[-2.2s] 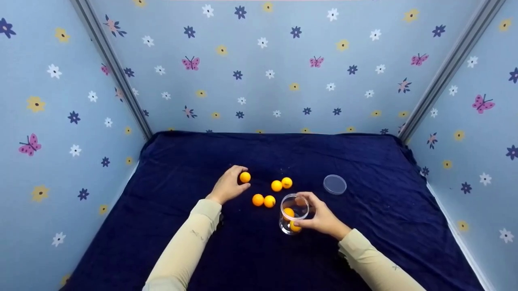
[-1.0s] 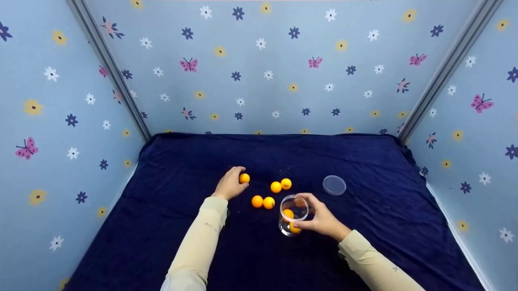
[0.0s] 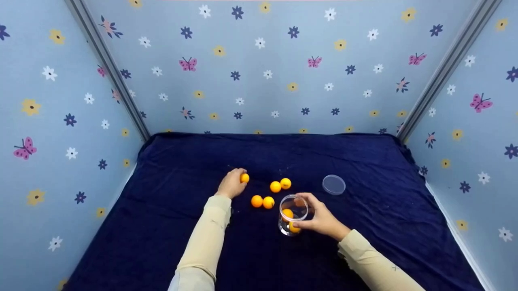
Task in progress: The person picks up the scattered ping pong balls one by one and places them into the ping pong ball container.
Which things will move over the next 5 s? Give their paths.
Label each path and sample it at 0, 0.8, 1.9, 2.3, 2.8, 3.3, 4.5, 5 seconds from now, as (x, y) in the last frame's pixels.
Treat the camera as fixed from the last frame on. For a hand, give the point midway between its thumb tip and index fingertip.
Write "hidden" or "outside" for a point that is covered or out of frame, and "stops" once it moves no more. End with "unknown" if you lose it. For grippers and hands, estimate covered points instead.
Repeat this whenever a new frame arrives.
orange ping pong ball: (244, 178) (243, 178) (244, 179) (246, 179) (248, 179) (253, 179) (271, 185) (277, 188)
left hand: (241, 173) (240, 174) (241, 175) (243, 175) (245, 175) (251, 175) (269, 181) (274, 184)

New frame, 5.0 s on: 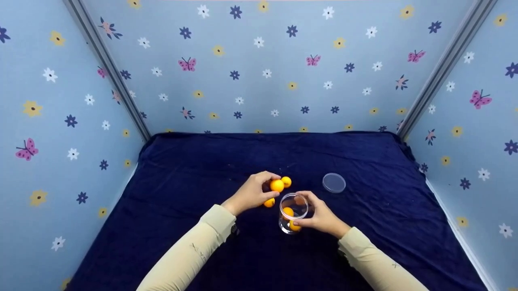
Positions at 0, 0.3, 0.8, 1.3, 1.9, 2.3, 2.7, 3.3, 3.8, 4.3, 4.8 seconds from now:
orange ping pong ball: (277, 186) (281, 188) (284, 193) (287, 200) (288, 205) (287, 220) stops
left hand: (274, 183) (277, 185) (282, 190) (284, 197) (285, 201) (285, 202) (283, 199) (276, 191) (268, 189) (264, 189) (261, 192)

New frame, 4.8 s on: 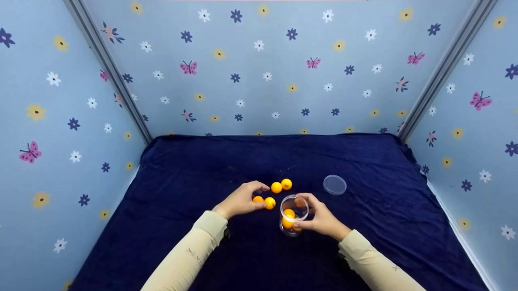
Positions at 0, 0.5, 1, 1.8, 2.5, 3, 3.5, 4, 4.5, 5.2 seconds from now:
orange ping pong ball: (258, 201) (258, 201) (258, 201) (258, 201) (257, 201) (257, 201) (256, 198) (257, 196) (261, 194) (267, 191)

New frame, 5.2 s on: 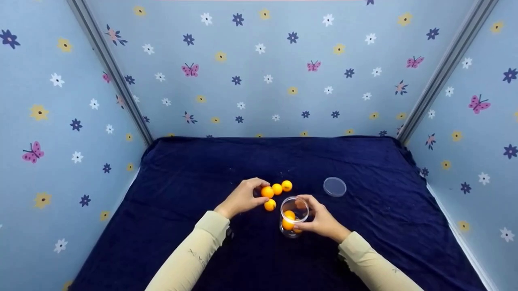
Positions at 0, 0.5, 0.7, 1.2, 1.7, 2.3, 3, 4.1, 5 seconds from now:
orange ping pong ball: (267, 192) (270, 190) (272, 190) (278, 193) (286, 199) (291, 203) (298, 213) stops
left hand: (263, 189) (266, 186) (269, 187) (274, 190) (281, 195) (287, 199) (287, 197) (269, 189) (265, 196)

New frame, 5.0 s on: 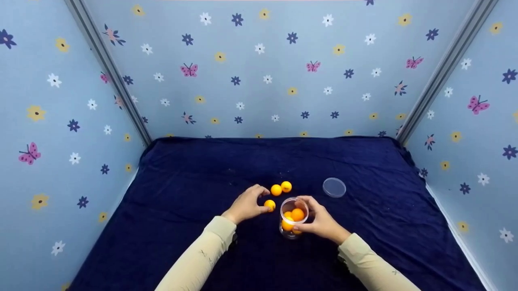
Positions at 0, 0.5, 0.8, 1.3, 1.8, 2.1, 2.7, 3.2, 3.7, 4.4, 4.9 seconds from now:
orange ping pong ball: (270, 205) (270, 205) (270, 205) (269, 205) (265, 202) (264, 200) (267, 194) (273, 193) (277, 194) (283, 196) (286, 200)
left hand: (265, 197) (266, 200) (267, 201) (265, 202) (262, 199) (261, 197) (264, 191) (270, 189) (274, 191) (280, 194) (282, 197)

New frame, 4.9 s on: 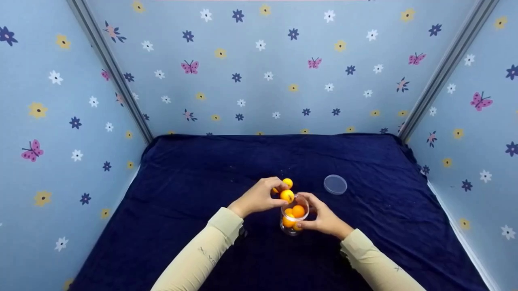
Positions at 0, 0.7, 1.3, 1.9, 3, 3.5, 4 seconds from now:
orange ping pong ball: (287, 196) (289, 203) (289, 208) stops
left hand: (283, 194) (285, 199) (285, 203) (284, 192) (272, 183) stops

